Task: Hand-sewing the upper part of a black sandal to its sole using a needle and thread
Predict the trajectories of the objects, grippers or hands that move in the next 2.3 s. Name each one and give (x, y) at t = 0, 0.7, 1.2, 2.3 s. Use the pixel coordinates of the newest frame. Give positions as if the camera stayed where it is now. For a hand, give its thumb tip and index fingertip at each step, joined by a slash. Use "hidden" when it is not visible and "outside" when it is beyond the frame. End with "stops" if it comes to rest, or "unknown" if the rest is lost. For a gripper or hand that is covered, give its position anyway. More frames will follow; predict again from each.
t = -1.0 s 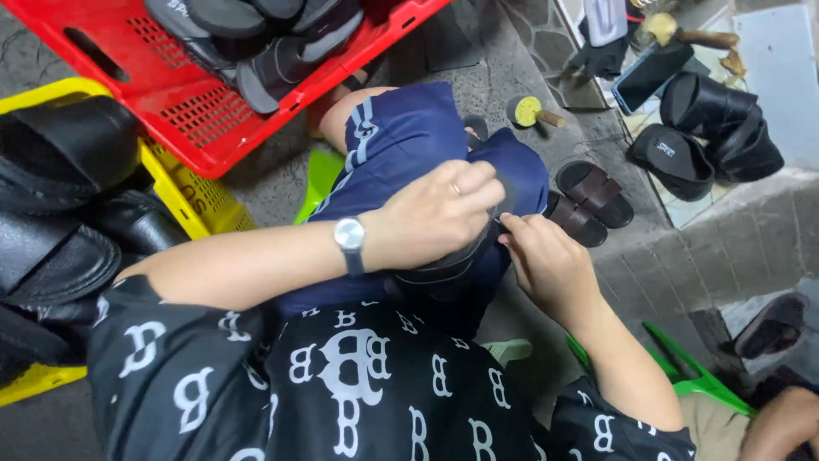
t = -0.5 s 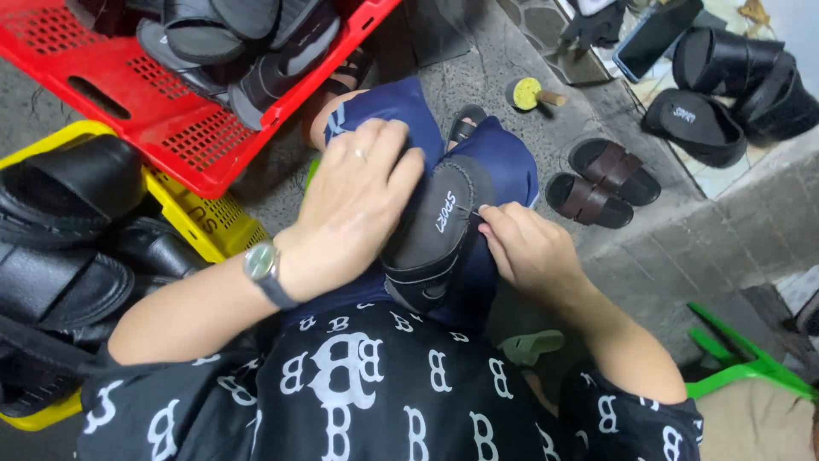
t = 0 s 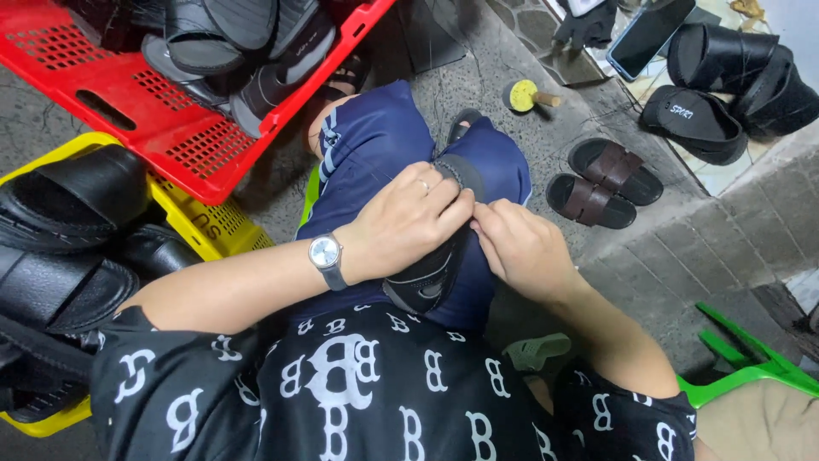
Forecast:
sewing awl needle: (476, 222) (488, 222) (484, 253) (500, 253)
left hand: (462, 204)/(466, 199) (452, 227)/(454, 199) (436, 238)/(455, 177) (429, 258)/(460, 205)
right hand: (477, 228)/(473, 213) (481, 228)/(472, 210) (469, 247)/(457, 244) (478, 246)/(472, 247)

